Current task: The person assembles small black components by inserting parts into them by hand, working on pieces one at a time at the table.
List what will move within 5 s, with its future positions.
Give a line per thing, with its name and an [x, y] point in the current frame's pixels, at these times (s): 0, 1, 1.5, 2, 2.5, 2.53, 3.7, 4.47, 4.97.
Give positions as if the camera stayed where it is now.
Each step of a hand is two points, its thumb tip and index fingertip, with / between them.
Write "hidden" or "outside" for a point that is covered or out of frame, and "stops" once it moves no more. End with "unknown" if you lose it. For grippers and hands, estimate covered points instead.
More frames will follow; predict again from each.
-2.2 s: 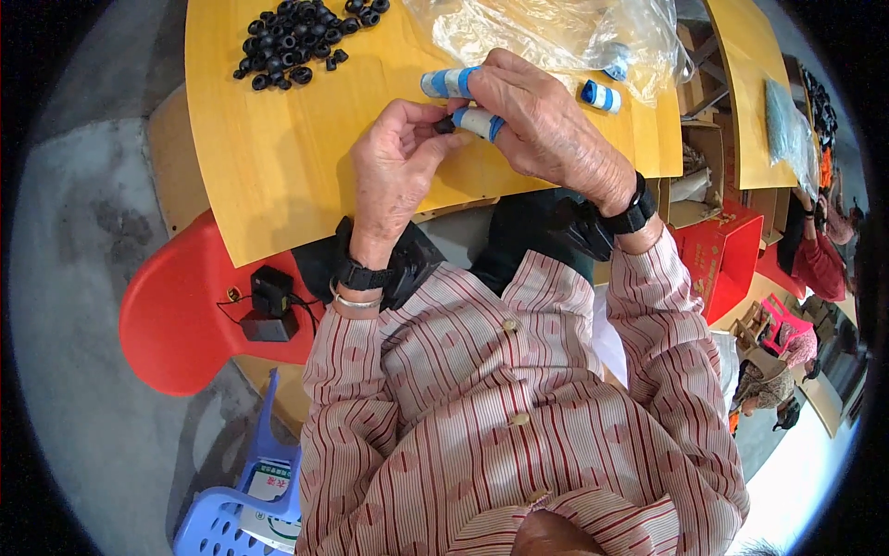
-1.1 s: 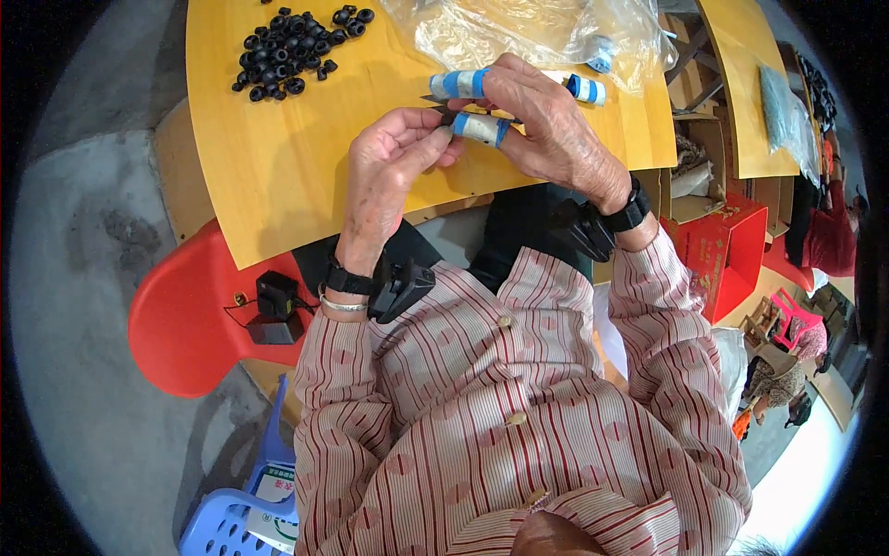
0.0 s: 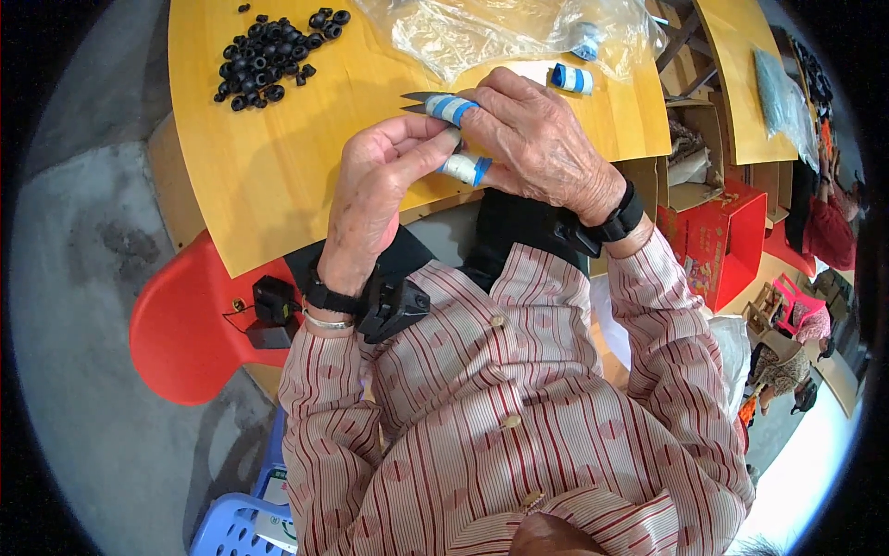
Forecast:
round black plastic shell: [457, 143] [461, 152] [459, 152] [458, 150] [460, 149] [460, 149] [470, 150] [467, 156] [462, 164]
left hand: [446, 139]/[453, 132] [445, 144]/[453, 150] [443, 145]/[454, 149] [444, 145]/[453, 147] [448, 141]/[459, 135] [448, 140]/[459, 135] [463, 138]/[468, 140] [474, 188]/[440, 102] [477, 214]/[477, 120]
right hand: [473, 153]/[460, 114] [466, 176]/[454, 114] [469, 171]/[473, 133] [462, 169]/[459, 126] [470, 162]/[470, 128] [471, 162]/[470, 128] [476, 170]/[474, 130] [469, 185]/[471, 139] [461, 197]/[471, 151]

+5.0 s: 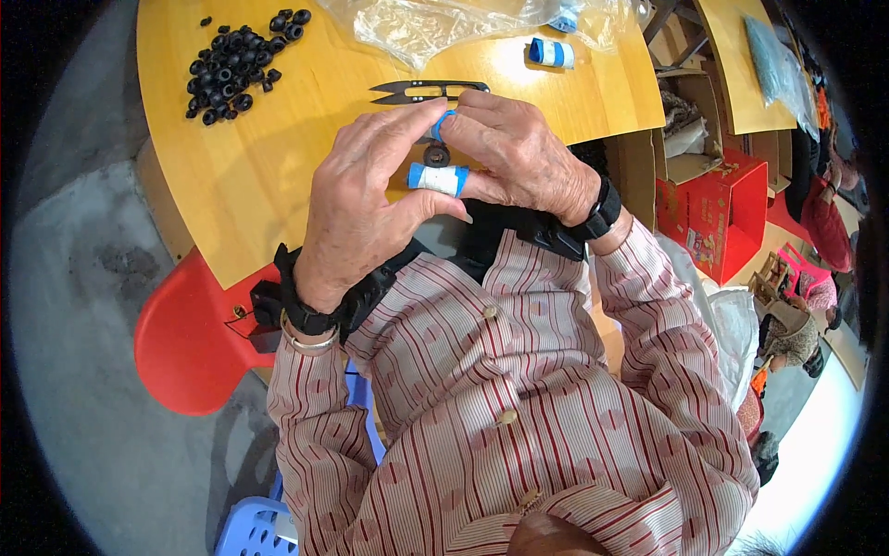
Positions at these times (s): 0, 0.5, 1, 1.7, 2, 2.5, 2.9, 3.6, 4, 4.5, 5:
round black plastic shell: [436, 156] [447, 166] [455, 152] hidden hidden hidden hidden hidden hidden hidden hidden
round black plastic shell: hidden hidden hidden hidden hidden hidden [242, 109] [247, 112] [254, 119] [313, 160] [337, 156]
left hand: [457, 206]/[446, 109] [466, 214]/[448, 125] [466, 210]/[427, 108] [399, 187]/[398, 149] [360, 178]/[359, 149] [287, 164]/[288, 139] [270, 137]/[264, 134] [260, 119]/[244, 100] [264, 123]/[253, 113] [329, 151]/[322, 149] [353, 159]/[345, 149]
right hand: [439, 190]/[445, 140] [448, 195]/[451, 149] [455, 182]/[464, 138] [559, 135]/[562, 97] [658, 149]/[662, 132] [638, 165]/[652, 151] [660, 149]/[667, 133] [619, 125]/[622, 97] [588, 139]/[577, 102] [556, 79]/[562, 47] outside

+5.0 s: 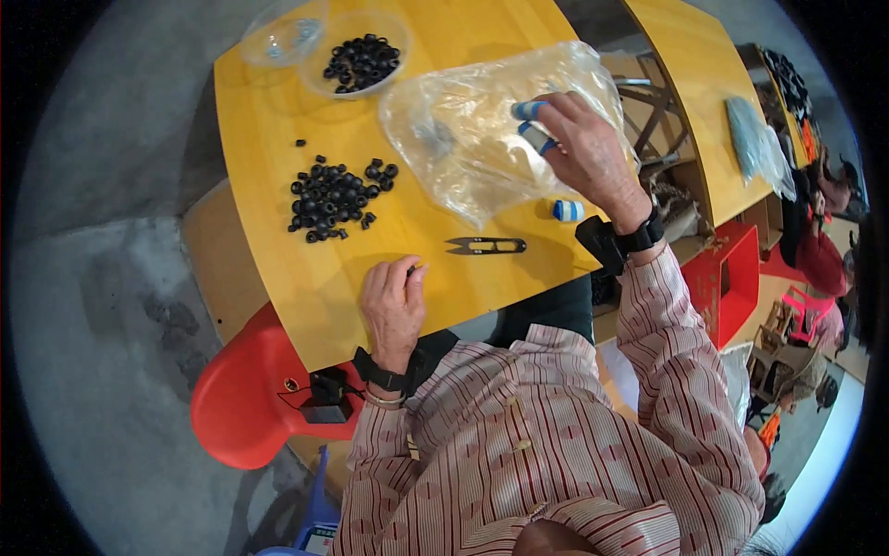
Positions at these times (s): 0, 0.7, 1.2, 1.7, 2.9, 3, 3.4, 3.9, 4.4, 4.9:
clear plastic bowl: [285, 33] [286, 25] [231, 54] [464, 143] hidden hidden hidden hidden hidden hidden
bunch of small metal springs: [289, 39] [261, 50] [236, 61] [458, 155] [503, 121] stops
clear plastic bag: [497, 128] [497, 128] [497, 128] [497, 128] [497, 128] [497, 128] [497, 128] [497, 128] [497, 128] [517, 119]
left hand: [421, 272]/[416, 264] [431, 274]/[427, 265] [425, 270]/[421, 263] [414, 266]/[409, 259] [416, 265]/[410, 259] [415, 268]/[411, 261] [419, 266]/[413, 260] [419, 256]/[420, 244] [412, 182]/[409, 172] [435, 173]/[435, 140]
right hand: [542, 133]/[534, 113] [287, 62]/[287, 57] [280, 75]/[276, 76] [504, 193]/[496, 178] [500, 10]/[485, 1] [480, 9]/[464, 2] [471, 56]/[457, 39] [468, 201]/[454, 187] [458, 221]/[448, 201] [482, 198]/[479, 159]

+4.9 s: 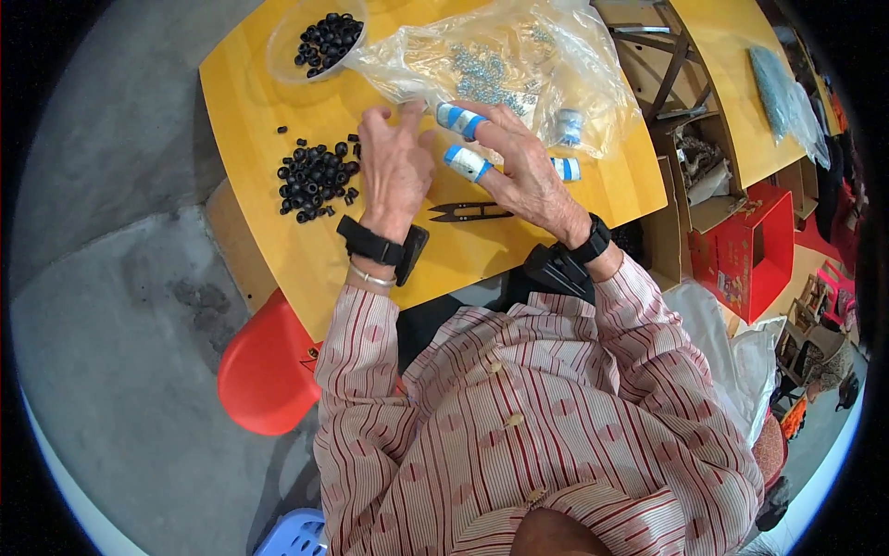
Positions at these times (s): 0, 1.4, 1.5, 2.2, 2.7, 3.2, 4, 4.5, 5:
clear plastic bag: [500, 72] [467, 81] stops
left hand: [418, 139]/[413, 105] [441, 245]/[441, 231] [425, 248]/[426, 237] [348, 252]/[346, 246] [380, 221]/[365, 200] [387, 221]/[378, 199] stops
right hand: [457, 162]/[449, 121] [836, 244]/[845, 244] [800, 216]/[808, 217] [684, 188]/[693, 173] [571, 154]/[575, 137] [531, 107]/[510, 78] [474, 154]/[453, 128] [503, 118]/[497, 104] [491, 127]/[472, 110]

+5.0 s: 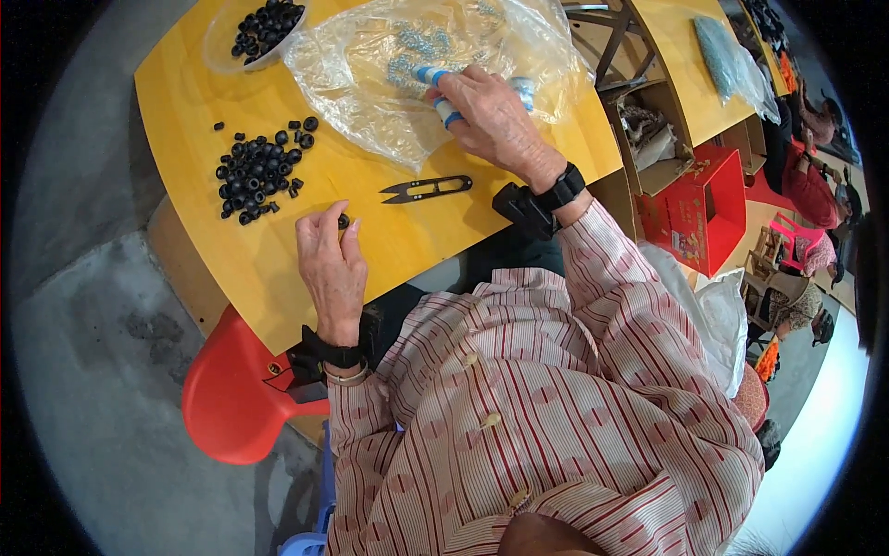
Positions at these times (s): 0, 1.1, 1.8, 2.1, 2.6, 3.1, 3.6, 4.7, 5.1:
round black plastic shell: [343, 221] [343, 221] [345, 219] [346, 219] [346, 218] [345, 218] [346, 218] [365, 267] [361, 266]
left hand: [353, 226]/[341, 205] [353, 226]/[343, 205] [352, 223]/[342, 203] [353, 223]/[343, 203] [353, 223]/[342, 203] [353, 221]/[343, 201] [350, 222]/[342, 206] [370, 283]/[356, 252] [366, 280]/[356, 258]
right hand: [459, 114]/[439, 96] [443, 107]/[436, 93] [435, 103]/[431, 84] [429, 104]/[416, 77] [434, 111]/[433, 93] [431, 113]/[430, 96] [430, 131]/[422, 85] [423, 221]/[400, 169] [422, 234]/[392, 178]

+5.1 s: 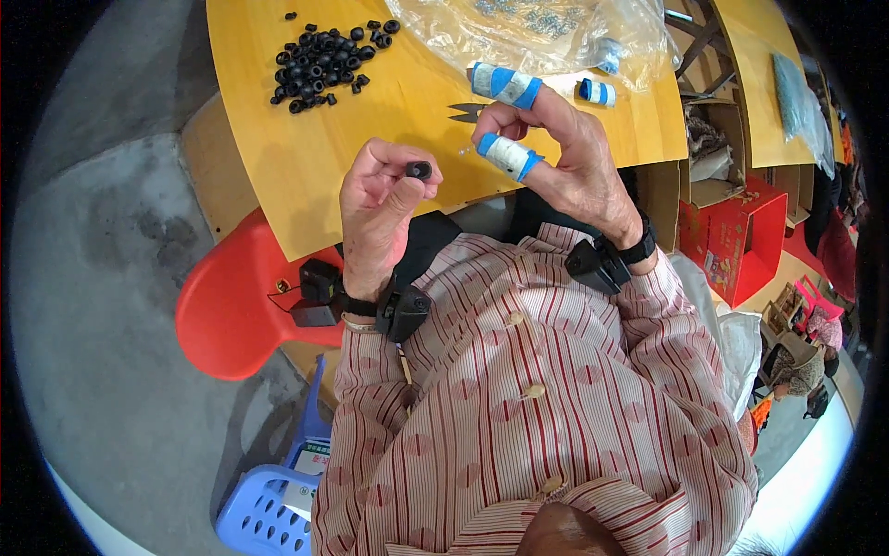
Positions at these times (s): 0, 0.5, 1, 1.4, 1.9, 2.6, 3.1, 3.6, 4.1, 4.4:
round black plastic shell: [418, 170] [442, 170] [426, 169] [427, 179] [422, 181] [396, 178] [366, 156] [401, 162] [425, 205] [455, 221]
single small metal spring: [465, 150] [449, 166] [429, 166] hidden hidden [394, 177] [363, 155] [399, 161] [423, 202] [452, 220]
small black cylindrical insert: hidden hidden hidden [354, 82] [354, 82] [355, 88] [379, 132] [427, 188] [468, 239] [503, 282]
left hand: [420, 184]/[413, 162] [448, 184]/[430, 163] [430, 184]/[419, 163] [429, 185]/[417, 168] [430, 189]/[418, 170] [403, 189]/[392, 173] [379, 163]/[366, 149] [419, 169]/[398, 153] [442, 217]/[421, 196] [466, 233]/[451, 210]
right hand: [493, 151]/[477, 83] [488, 169]/[476, 145] [489, 170]/[452, 128] [477, 198]/[413, 160] [450, 193]/[399, 160] [399, 90]/[367, 65] [409, 125]/[392, 57] [442, 180]/[439, 99] [499, 221]/[490, 177] [510, 257]/[510, 233]

